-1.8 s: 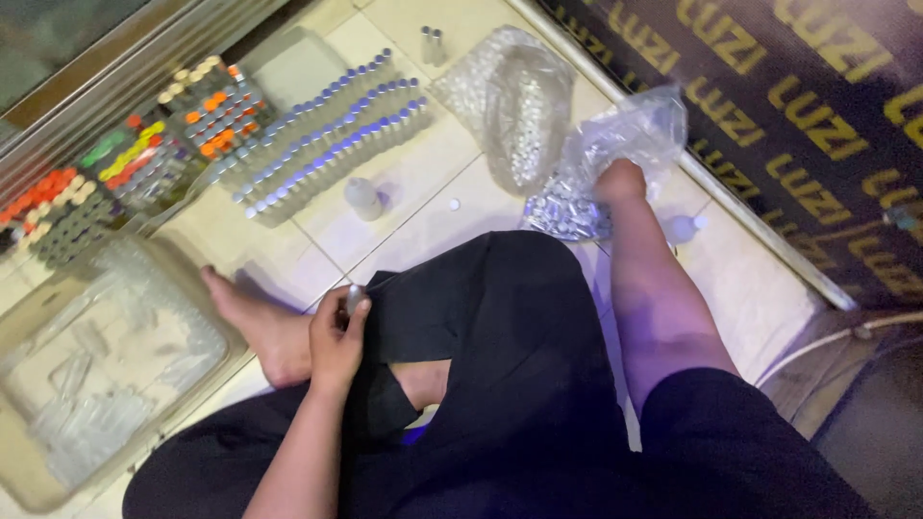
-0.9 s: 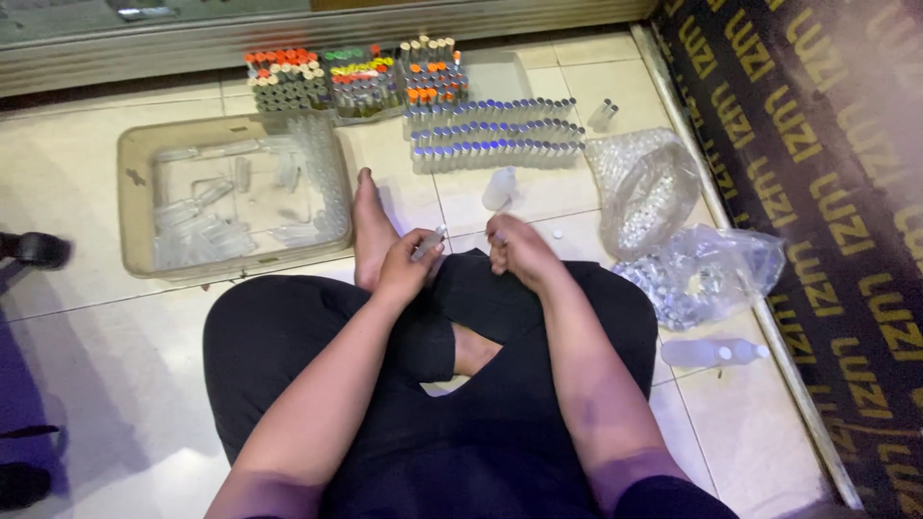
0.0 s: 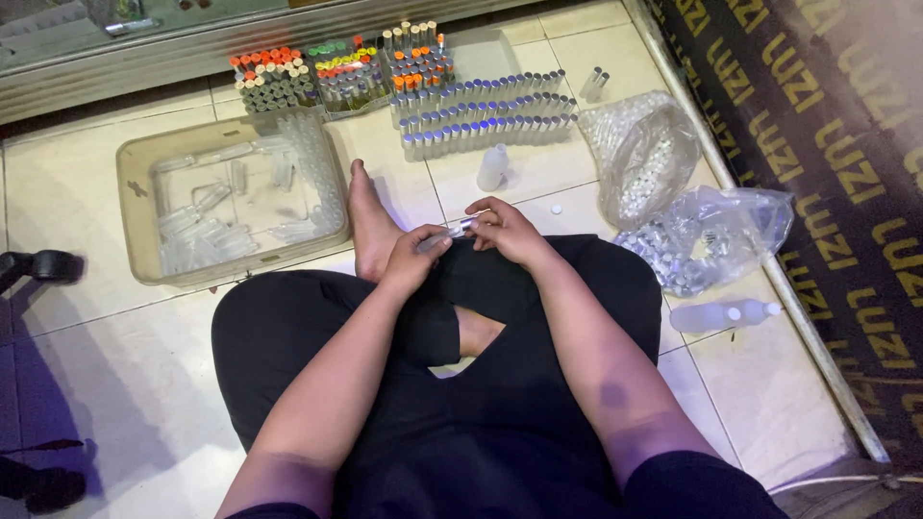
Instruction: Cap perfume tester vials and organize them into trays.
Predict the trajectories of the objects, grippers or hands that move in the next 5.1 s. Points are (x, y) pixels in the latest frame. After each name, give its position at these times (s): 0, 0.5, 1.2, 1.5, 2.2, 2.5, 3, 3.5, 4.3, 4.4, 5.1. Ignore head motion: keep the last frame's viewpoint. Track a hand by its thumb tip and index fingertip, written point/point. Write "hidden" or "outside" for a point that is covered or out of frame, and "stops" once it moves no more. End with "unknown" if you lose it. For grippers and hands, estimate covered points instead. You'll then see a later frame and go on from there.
clear glass perfume vial: (434, 241) (441, 243) (440, 244) (439, 241) (439, 226) (441, 224) (441, 223) (438, 225) (448, 240) (452, 244) (634, 167)
silver vial cap: (461, 229) (459, 238) (459, 240) (460, 238) (457, 220) (459, 217) (459, 216) (460, 222) (465, 235) (471, 237) (682, 166)
left hand: (450, 241)/(450, 234) (458, 245)/(457, 234) (456, 245)/(455, 232) (458, 243)/(454, 230) (454, 229)/(450, 217) (457, 225)/(452, 215) (459, 228)/(453, 214) (455, 231)/(454, 214) (458, 240)/(454, 240) (462, 242)/(457, 238) (306, 171)/(329, 168)
right hand: (471, 224)/(469, 211) (464, 229)/(464, 238) (462, 237)/(461, 241) (460, 222)/(467, 256) (466, 218)/(463, 223) (465, 214)/(466, 226) (465, 216)/(461, 212) (466, 216)/(463, 223) (458, 230)/(461, 241) (464, 230)/(466, 241) (641, 145)/(659, 150)

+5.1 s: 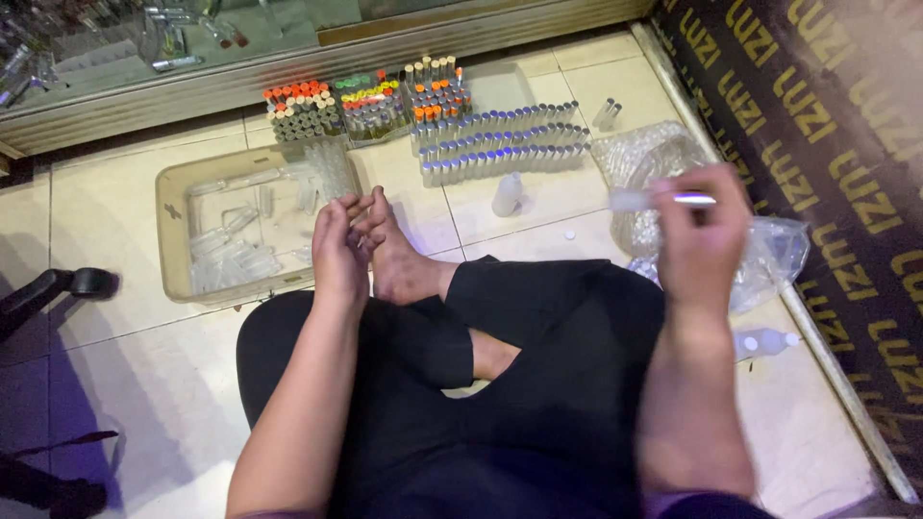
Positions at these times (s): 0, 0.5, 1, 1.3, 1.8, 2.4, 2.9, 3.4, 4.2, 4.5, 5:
clear glass perfume vial: (646, 200) (623, 206) (559, 243) (550, 248) (588, 219) (461, 293) (481, 321) (512, 280) (530, 262) (494, 318) (483, 288)
silver vial cap: (694, 200) (662, 218) (583, 244) (570, 248) (622, 229) (485, 297) (509, 289) (536, 279) (567, 263) (524, 307) (523, 285)
left hand: (335, 201)/(356, 197) (318, 218)/(368, 208) (375, 199)/(421, 203) (371, 237)/(412, 240) (361, 234)/(407, 237) (428, 238)/(497, 248) (409, 243)/(487, 260) (378, 254)/(453, 264) (354, 249)/(426, 246) (385, 254)/(454, 258) (386, 242)/(458, 241)
right hand: (653, 180)/(671, 185) (639, 193)/(644, 199) (524, 251)/(525, 247) (552, 252)/(553, 246) (596, 219)/(598, 211) (465, 297)/(472, 296) (471, 318)/(477, 310) (514, 289)/(519, 279) (537, 258)/(537, 257) (494, 315)/(499, 314) (482, 295)/(482, 298)

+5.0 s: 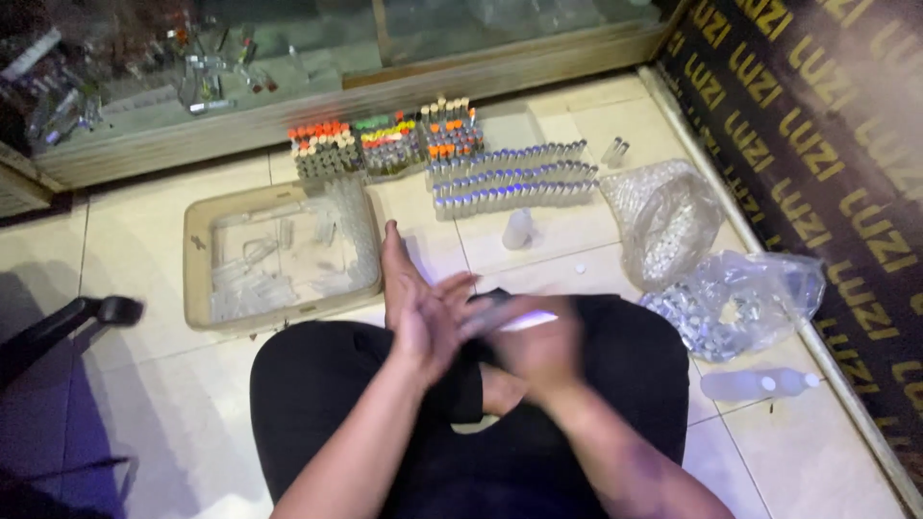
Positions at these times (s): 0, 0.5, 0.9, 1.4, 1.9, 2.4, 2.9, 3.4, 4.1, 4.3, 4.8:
clear glass perfume vial: (493, 321) (503, 350) (529, 314) (473, 378) (514, 297) (478, 363) (489, 323) (502, 306) (498, 327) (511, 329) (472, 358)
silver vial cap: (532, 319) (523, 338) (565, 309) (559, 303) (552, 295) (534, 306) (518, 316) (535, 313) (528, 333) (546, 335) (496, 349)
left hand: (399, 274)/(469, 274) (404, 284)/(472, 277) (404, 295)/(476, 296) (421, 279)/(503, 292) (408, 287)/(479, 296) (411, 283)/(490, 292) (413, 280)/(491, 288) (411, 293)/(482, 301) (415, 272)/(495, 281) (422, 283)/(493, 290) (416, 278)/(503, 281)
right hand: (492, 328)/(491, 331) (500, 343)/(502, 336) (539, 317)/(534, 311) (472, 359)/(475, 365) (519, 295)/(516, 298) (472, 350)/(459, 335) (504, 319)/(490, 324) (505, 306)/(503, 311) (492, 342)/(501, 342) (511, 332)/(520, 331) (475, 355)/(487, 357)

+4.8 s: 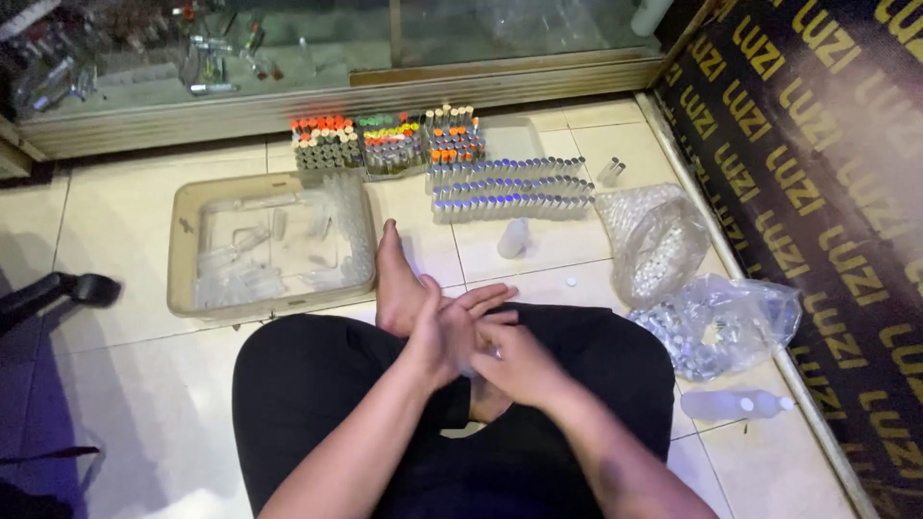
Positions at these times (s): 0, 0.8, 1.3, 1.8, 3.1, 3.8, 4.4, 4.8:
clear glass perfume vial: (470, 359) (532, 308) (475, 359) (471, 339) (463, 320) (481, 316) (474, 328) (504, 312)
silver vial cap: (495, 352) (568, 335) (500, 356) hidden hidden (511, 312) (525, 325) (536, 335)
left hand: (420, 275)/(505, 285) (401, 273)/(475, 275) (407, 276)/(489, 285) (411, 268)/(490, 278) (397, 252)/(482, 258) (384, 253)/(475, 253) (378, 248)/(477, 254) (360, 250)/(468, 249)
right hand: (473, 356)/(486, 359) (535, 304)/(541, 307) (474, 359)/(463, 349) (476, 354)/(469, 341) (449, 318)/(454, 318) (477, 317)/(471, 312) (469, 328)/(461, 314) (503, 313)/(507, 310)

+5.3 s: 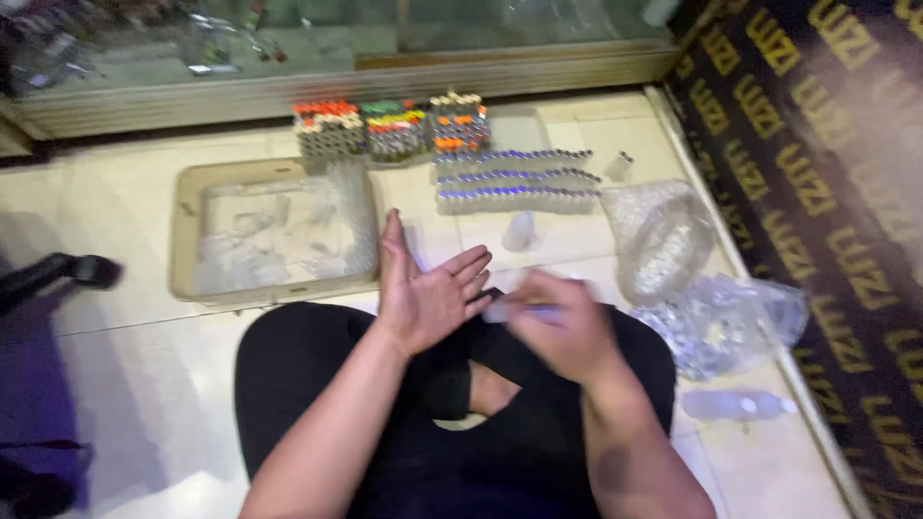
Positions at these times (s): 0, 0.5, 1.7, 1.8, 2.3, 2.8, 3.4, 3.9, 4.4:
clear glass perfume vial: (509, 310) (478, 309) (460, 339) (492, 337) (484, 303) (498, 318) (514, 309) (509, 270) (467, 277)
silver vial cap: (542, 310) (490, 307) (476, 329) (528, 338) (501, 310) (528, 341) (537, 332) (541, 271) (491, 273)
left hand: (376, 245)/(484, 249) (392, 244)/(493, 256) (392, 247)/(492, 252) (387, 251)/(485, 252) (391, 247)/(477, 241) (376, 239)/(466, 227) (391, 240)/(460, 233) (432, 242)/(486, 249) (468, 286)/(464, 268)
right hand: (509, 313)/(505, 305) (469, 311)/(470, 309) (457, 340)/(461, 342) (488, 339)/(484, 335) (474, 307)/(472, 306) (493, 317)/(492, 306) (491, 294)/(490, 291) (504, 268)/(497, 257) (499, 268)/(486, 265)

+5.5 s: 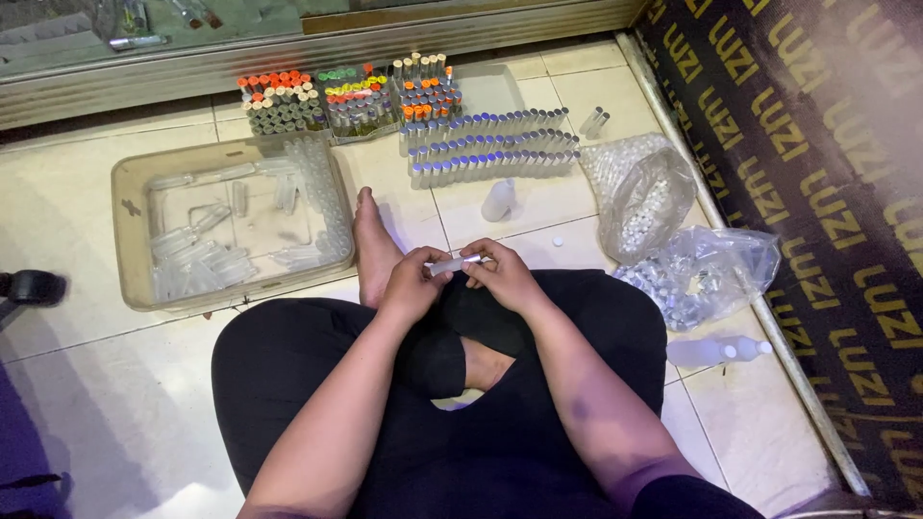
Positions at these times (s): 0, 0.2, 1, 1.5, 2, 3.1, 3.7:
clear glass perfume vial: (447, 265) (447, 268) (456, 245) (476, 256) (458, 258) (590, 177) (577, 179)
silver vial cap: (472, 259) (471, 263) (465, 230) (490, 242) (477, 242) (593, 173) (580, 175)
left hand: (449, 274)/(449, 259) (449, 278)/(447, 261) (459, 254)/(459, 239) (482, 255)/(489, 245) (470, 258)/(473, 245) (458, 246)/(449, 245) (468, 234)/(460, 238)
right hand: (464, 266)/(463, 254) (464, 265)/(462, 258) (531, 302)/(544, 281) (522, 236)/(544, 214) (466, 257)/(477, 238) (587, 180)/(591, 176) (574, 182)/(581, 173)

